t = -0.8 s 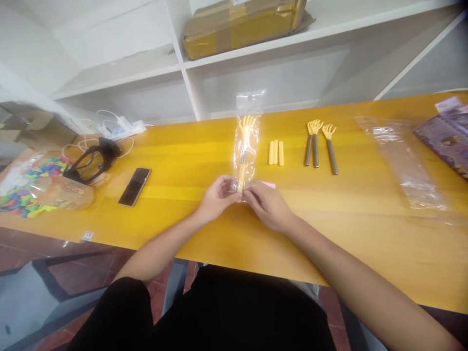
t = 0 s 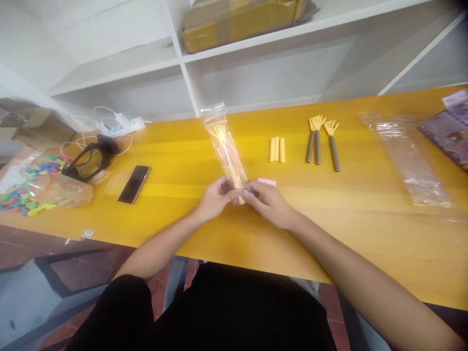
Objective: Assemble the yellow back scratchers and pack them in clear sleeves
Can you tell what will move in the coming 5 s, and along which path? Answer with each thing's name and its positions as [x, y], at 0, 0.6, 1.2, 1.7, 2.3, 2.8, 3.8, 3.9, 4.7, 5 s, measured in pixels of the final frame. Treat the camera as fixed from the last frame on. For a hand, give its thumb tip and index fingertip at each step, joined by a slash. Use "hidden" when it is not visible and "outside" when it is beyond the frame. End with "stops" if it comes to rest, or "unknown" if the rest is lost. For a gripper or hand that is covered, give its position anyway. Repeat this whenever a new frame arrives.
yellow back scratcher in clear sleeve: [227, 158] [224, 161] [221, 164] [245, 193] [237, 214] [238, 223] [236, 249] [237, 251] [236, 255] [236, 258]
small pink label: [268, 182] [268, 182] [268, 182] [268, 182] [268, 182] [263, 182] [240, 183] [241, 183] [237, 191] [239, 187]
left hand: [243, 191]/[239, 182] [246, 195]/[241, 188] [246, 196]/[242, 190] [234, 181]/[235, 176] [228, 175]/[227, 169] [228, 175]/[227, 176] unknown
right hand: [243, 192]/[248, 201] [244, 189]/[249, 200] [245, 185]/[247, 200] [242, 190]/[244, 191] [257, 183]/[264, 181] [262, 177]/[271, 182] [250, 185]/[251, 184] [249, 185]/[250, 183] [247, 188]/[245, 188] [250, 184]/[249, 184]

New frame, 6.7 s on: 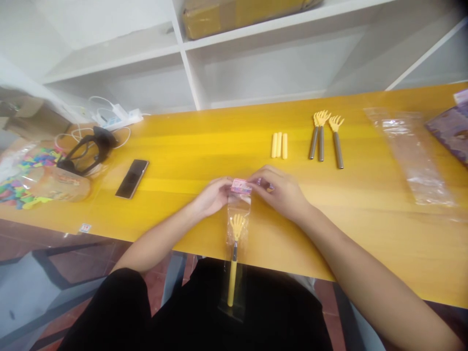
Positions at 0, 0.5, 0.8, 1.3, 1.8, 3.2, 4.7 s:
yellow back scratcher in clear sleeve: [235, 255] [235, 256] [235, 255] [233, 254] [233, 255] [233, 253] [241, 240]
small pink label: [241, 187] [241, 189] [240, 190] [240, 191] [242, 190] [240, 199] [242, 183]
left hand: [235, 182]/[238, 184] [235, 183]/[236, 184] [235, 184]/[237, 184] [237, 184]/[239, 186] [239, 183]/[239, 184] [236, 180]/[233, 182] [250, 193]/[251, 185]
right hand: [250, 185]/[249, 185] [250, 187]/[248, 187] [249, 188]/[247, 188] [247, 188]/[244, 187] [249, 186]/[245, 185] [251, 191]/[246, 195] [251, 188]/[248, 187]

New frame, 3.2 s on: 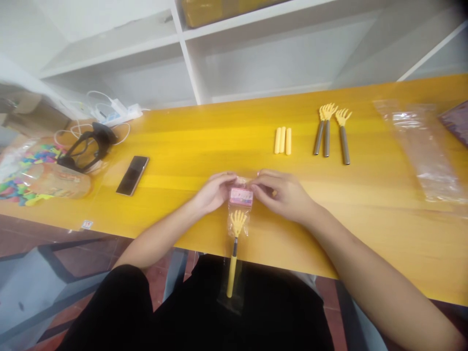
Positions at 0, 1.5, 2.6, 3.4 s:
yellow back scratcher in clear sleeve: [235, 251] [243, 237] [243, 247] [239, 257]
small pink label: [241, 196] [244, 180] [249, 187] [254, 199]
left hand: [238, 177]/[235, 179] [252, 190]/[253, 181] [253, 192]/[256, 197] [252, 200]/[256, 206]
right hand: [253, 188]/[247, 191] [253, 185]/[250, 183] [251, 195]/[243, 181] [273, 198]/[272, 204]

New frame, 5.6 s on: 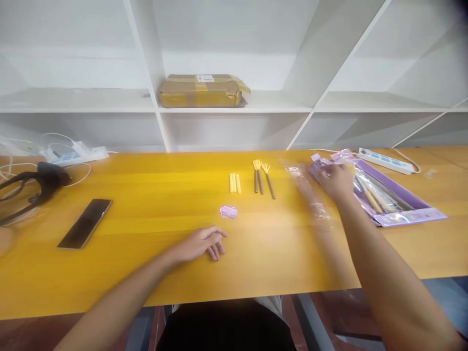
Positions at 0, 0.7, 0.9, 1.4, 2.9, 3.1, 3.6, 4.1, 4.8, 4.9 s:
telescopic metal rod with yellow claw: [269, 181] [245, 178] [238, 177] [235, 181] [252, 198] [252, 199] [255, 198] [254, 199] [246, 206] [245, 206]
yellow handle grip: [238, 183] [238, 183] [238, 183] hidden [212, 222] [212, 222] [214, 223] [213, 223] [208, 218] [208, 219]
left hand: [222, 234]/[225, 240] [223, 238]/[224, 244] [223, 239]/[223, 244] [213, 219]/[216, 217] [217, 227]/[209, 233] [214, 224]/[210, 232] [217, 224]/[211, 234] [217, 224]/[210, 234] [209, 220]/[209, 219] [209, 221]/[210, 219]

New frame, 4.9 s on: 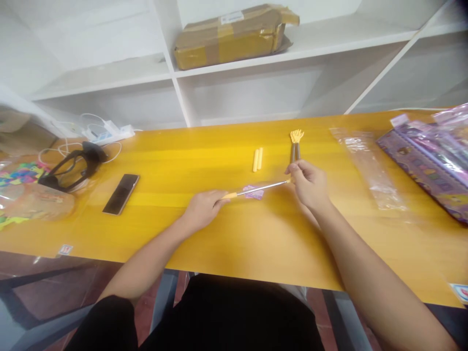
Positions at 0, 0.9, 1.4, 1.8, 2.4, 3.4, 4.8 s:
telescopic metal rod with yellow claw: [272, 185] [266, 196] [260, 200] [259, 201] [254, 187] [292, 214] [273, 208]
yellow handle grip: [228, 197] [235, 206] [237, 210] [238, 210] [230, 194] [154, 196] hidden
left hand: [228, 199]/[229, 197] [234, 208]/[236, 205] [236, 211]/[238, 207] [237, 210]/[240, 209] [230, 199]/[230, 201] [166, 194]/[165, 202] [208, 211]/[209, 214]
right hand: [290, 166]/[287, 175] [275, 180]/[276, 187] [269, 186]/[269, 195] [267, 186]/[271, 197] [261, 185]/[260, 183] [414, 216]/[407, 220] [320, 198]/[319, 197]

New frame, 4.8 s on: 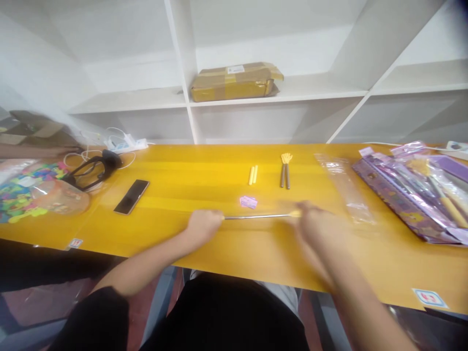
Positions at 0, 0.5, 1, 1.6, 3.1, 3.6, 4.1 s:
telescopic metal rod with yellow claw: [265, 216] [241, 210] [237, 206] [241, 206] [301, 254] [301, 245] [263, 206]
yellow handle grip: hidden hidden hidden hidden [157, 225] [154, 215] [218, 199]
left hand: [209, 216]/[209, 219] [218, 210]/[216, 214] [216, 209]/[212, 213] [215, 208]/[214, 212] [158, 228]/[158, 225] [149, 211]/[153, 211] [221, 197]/[218, 200]
right hand: [304, 210]/[304, 209] [262, 211]/[260, 210] [251, 207]/[257, 207] [256, 206]/[256, 204] unknown

